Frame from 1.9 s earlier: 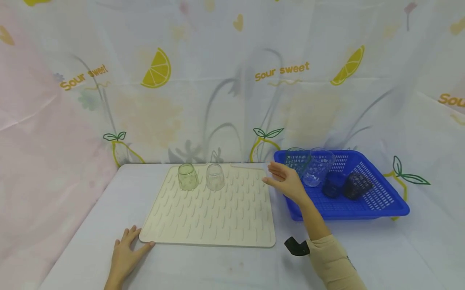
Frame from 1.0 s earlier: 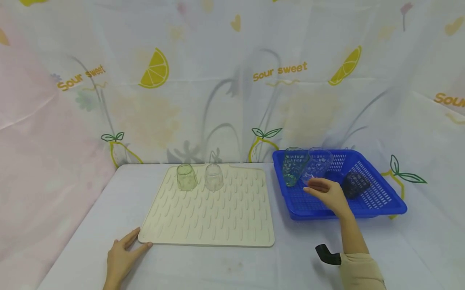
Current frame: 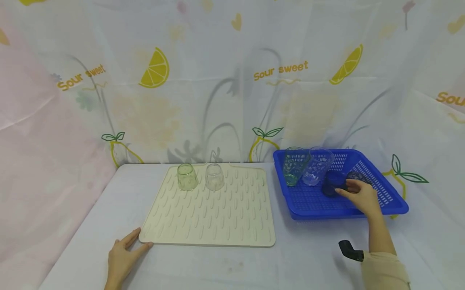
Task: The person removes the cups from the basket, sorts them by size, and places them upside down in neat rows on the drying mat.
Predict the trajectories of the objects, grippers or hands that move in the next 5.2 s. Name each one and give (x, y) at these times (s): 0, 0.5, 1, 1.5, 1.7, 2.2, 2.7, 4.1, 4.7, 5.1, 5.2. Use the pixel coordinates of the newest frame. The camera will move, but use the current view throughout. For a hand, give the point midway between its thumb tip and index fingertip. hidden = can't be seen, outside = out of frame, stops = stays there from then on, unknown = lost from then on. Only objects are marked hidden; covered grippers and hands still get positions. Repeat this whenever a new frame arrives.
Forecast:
small gray glass: (333, 184) (333, 184) (333, 183) (330, 185) (329, 185) (328, 186) (328, 183) (319, 176) (302, 181) (289, 186) (287, 187)
left hand: (139, 238) (139, 238) (139, 238) (139, 238) (139, 238) (139, 238) (139, 238) (139, 238) (140, 237) (151, 223) (157, 218)
right hand: (338, 186) (341, 185) (338, 184) (332, 183) (329, 182) (328, 185) (328, 178) (322, 172) (302, 178) (288, 182) (284, 183)

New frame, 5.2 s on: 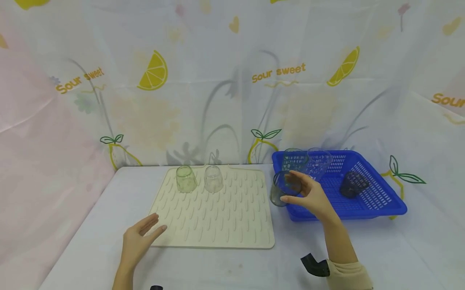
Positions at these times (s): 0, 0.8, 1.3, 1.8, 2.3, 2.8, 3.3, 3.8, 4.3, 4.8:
small gray glass: (285, 188) (262, 195) (251, 201) (247, 204) (246, 205) (244, 203) (245, 200) (245, 199) (250, 196) (250, 201)
left hand: (156, 220) (214, 199) (231, 200) (238, 201) (241, 201) (240, 200) (241, 196) (237, 196) (234, 195) (239, 207)
right hand: (282, 184) (259, 192) (247, 198) (243, 200) (244, 200) (244, 201) (236, 211) (243, 209) (252, 199) (254, 196)

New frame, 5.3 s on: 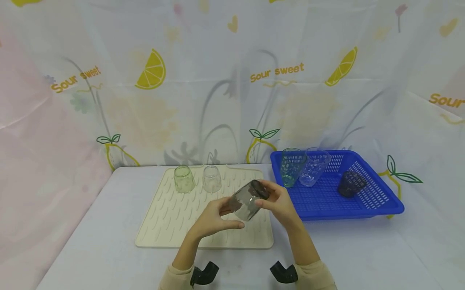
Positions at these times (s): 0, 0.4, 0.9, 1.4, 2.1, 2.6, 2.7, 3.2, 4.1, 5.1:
small gray glass: (248, 200) (245, 184) (239, 178) (239, 177) (234, 178) stops
left hand: (238, 213) (231, 219) (200, 229) (159, 234) (143, 245) (142, 244) (141, 244) (139, 244) stops
right hand: (250, 191) (246, 178) (238, 171) (236, 171) (231, 171) (229, 174) (230, 174) (234, 173) (265, 174) (311, 184)

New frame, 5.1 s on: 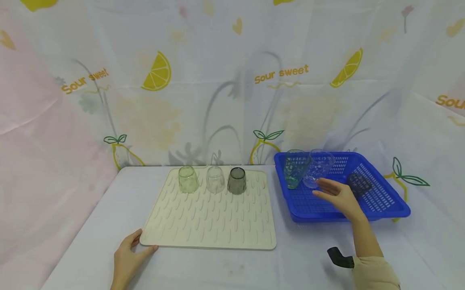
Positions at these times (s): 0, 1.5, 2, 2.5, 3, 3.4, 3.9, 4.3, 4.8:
small amber glass: (358, 185) (358, 185) (355, 186) (352, 186) (350, 186) (351, 180) (348, 176) (338, 175) (321, 177)
right hand: (315, 186) (368, 182) (360, 181) (356, 181) (352, 182) (354, 176) (352, 172) (342, 170) (321, 173)

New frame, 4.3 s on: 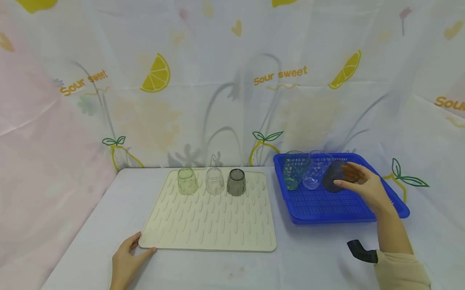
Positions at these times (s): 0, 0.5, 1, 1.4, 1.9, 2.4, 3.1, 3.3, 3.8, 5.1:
small amber glass: (337, 176) (321, 178) (300, 184) (282, 189) (268, 192) (258, 195) (246, 199) (245, 199) (243, 201) (243, 195)
left hand: (141, 243) (141, 243) (141, 243) (141, 240) (160, 223) (198, 208) (232, 200) (237, 201) (239, 200) (235, 193)
right hand: (341, 172) (321, 174) (299, 182) (281, 186) (266, 190) (255, 192) (241, 196) (240, 195) (240, 195) (244, 205)

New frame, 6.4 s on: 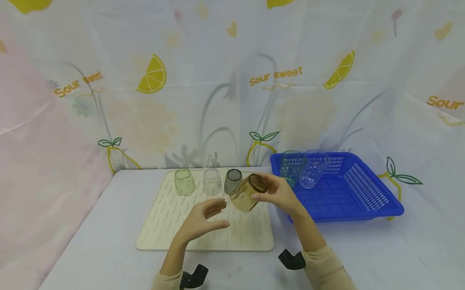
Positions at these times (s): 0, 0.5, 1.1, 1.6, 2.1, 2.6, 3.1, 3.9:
small amber glass: (248, 193) (255, 181) stops
left hand: (222, 212) (182, 225) (142, 241) stops
right hand: (248, 187) (253, 174) (251, 171) (250, 171) (252, 173) (250, 171) (250, 174) (252, 170)

